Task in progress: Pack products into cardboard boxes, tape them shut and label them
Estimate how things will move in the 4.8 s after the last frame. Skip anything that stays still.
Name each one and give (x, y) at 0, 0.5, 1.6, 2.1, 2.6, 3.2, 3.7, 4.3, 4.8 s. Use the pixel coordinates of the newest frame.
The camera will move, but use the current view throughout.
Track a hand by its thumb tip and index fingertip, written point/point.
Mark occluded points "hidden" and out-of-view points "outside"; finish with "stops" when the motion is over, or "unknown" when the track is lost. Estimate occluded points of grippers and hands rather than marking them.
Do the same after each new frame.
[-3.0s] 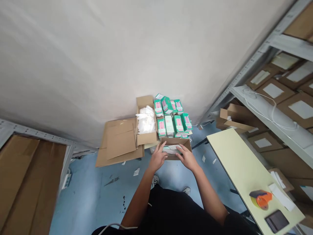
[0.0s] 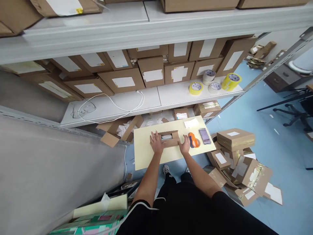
small cardboard box: (168, 139) (167, 141) (173, 140) (173, 141) (172, 142) (171, 144) (172, 145) stops
orange and blue tape dispenser: (194, 140) (194, 140) (192, 139) (190, 135) (181, 139) (183, 142) (182, 141) (180, 136) (183, 134)
left hand: (165, 140)/(156, 131) (165, 143)/(162, 138) (177, 150)/(167, 139) (176, 153)/(168, 140) (174, 154)/(169, 140) (176, 137)/(176, 139) (175, 136)/(175, 139) (170, 135)/(171, 135) (170, 145)/(168, 138)
right hand: (180, 140)/(183, 135) (177, 144)/(176, 135) (195, 140)/(194, 140) (192, 139)/(192, 138) (181, 143)/(182, 143) (183, 148)/(183, 146) (182, 146)/(184, 145) (178, 137)/(184, 139) (182, 134)/(185, 138)

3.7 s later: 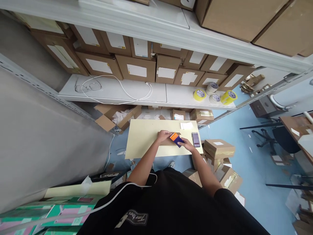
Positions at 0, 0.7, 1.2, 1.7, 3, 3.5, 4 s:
orange and blue tape dispenser: (177, 139) (175, 134) (178, 133) (174, 137) stops
left hand: (173, 133)/(171, 135) (168, 131)/(169, 131) (164, 140)/(164, 134) unknown
right hand: (178, 142)/(178, 143) (176, 133)/(180, 137) (180, 132)/(181, 136) (175, 137)/(175, 138) stops

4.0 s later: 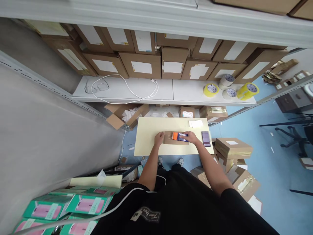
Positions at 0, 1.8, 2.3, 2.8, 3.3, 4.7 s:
small cardboard box: (174, 138) (166, 138) (181, 142) (167, 140) (176, 142) hidden
orange and blue tape dispenser: (179, 136) (175, 136) (205, 149) (170, 136) (187, 143) (170, 134)
left hand: (164, 133)/(164, 133) (162, 132)/(162, 132) (178, 137)/(177, 135) (160, 132)/(159, 130) (168, 136)/(166, 133) unknown
right hand: (180, 136)/(184, 139) (173, 136)/(179, 137) (206, 149)/(210, 151) (171, 137)/(175, 137) (186, 142)/(191, 142) (169, 134)/(175, 132)

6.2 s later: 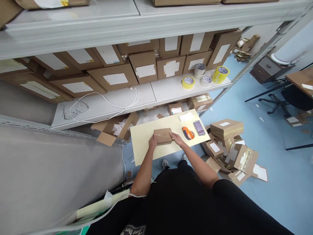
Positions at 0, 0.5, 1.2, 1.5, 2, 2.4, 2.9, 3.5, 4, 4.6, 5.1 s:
small cardboard box: (163, 136) (166, 128) stops
white shipping label: (186, 117) (186, 117) (186, 117) (186, 117) (184, 117) (180, 116) (171, 117) (175, 110) (178, 110) (181, 112) (188, 117)
left hand: (155, 134)/(157, 134) (162, 138)/(159, 132) (181, 120)/(179, 117) (181, 118)/(181, 118) (178, 118)/(179, 120) (175, 114)/(176, 115) (165, 117)/(164, 121) (179, 117)/(175, 118) (183, 118)/(179, 119) (184, 119)/(175, 116) (187, 116)/(186, 118)
right hand: (172, 133)/(170, 133) (173, 133)/(173, 129) (190, 117)/(189, 115) (187, 122)/(186, 117) (189, 120)/(187, 117) (188, 116)/(184, 114) (187, 112)/(187, 112) (186, 118)/(184, 119) (190, 119)/(188, 120) (191, 119)/(190, 120) (193, 119)/(192, 120)

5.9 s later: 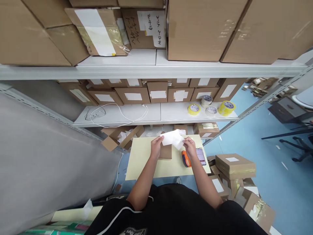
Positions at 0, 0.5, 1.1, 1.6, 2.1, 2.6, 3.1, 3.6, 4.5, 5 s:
small cardboard box: (165, 150) (165, 150) (165, 150) (165, 150) (165, 150) (165, 150) (165, 150) (165, 146) (165, 149) (153, 151)
white shipping label: (178, 140) (146, 138) (121, 146) (151, 141) (161, 145) (165, 143) (164, 146) (164, 146) (163, 149) hidden
label backing paper: (167, 138) (121, 141) (105, 148) hidden hidden hidden hidden hidden hidden hidden
left hand: (164, 136)/(165, 139) (115, 142)/(119, 145) (106, 153)/(109, 153) (149, 149)/(148, 147) (158, 149)/(156, 150) (164, 148)/(161, 149) (162, 151)/(160, 151) (162, 152)/(160, 152) (160, 158)/(162, 151) (151, 151)/(148, 145)
right hand: (182, 140)/(185, 143) (141, 140)/(144, 139) (117, 143)/(120, 146) (152, 147)/(154, 148) (166, 150)/(168, 148) (166, 147)/(167, 150) (166, 150)/(167, 152) (165, 152)/(166, 153) (167, 156)/(167, 156) (152, 161)/(152, 155)

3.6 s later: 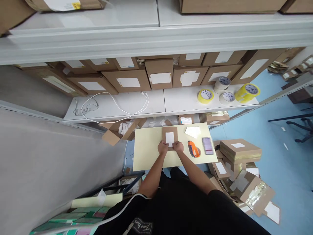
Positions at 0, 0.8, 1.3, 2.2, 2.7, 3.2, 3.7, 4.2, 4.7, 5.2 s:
small cardboard box: (170, 137) (169, 139) (157, 142) (187, 146) (217, 156) (229, 161) (221, 164) stops
left hand: (168, 144)/(166, 144) (167, 151)/(168, 143) (156, 145)/(153, 138) (182, 157)/(180, 142) (228, 170)/(226, 155) unknown
right hand: (171, 144)/(172, 145) (173, 148)/(173, 148) (158, 155)/(158, 149) (189, 158)/(195, 152) (237, 176)/(239, 170) (280, 177)/(277, 172) (273, 166)/(270, 160) (225, 145)/(223, 138) (196, 143)/(199, 134) (191, 153)/(191, 150)

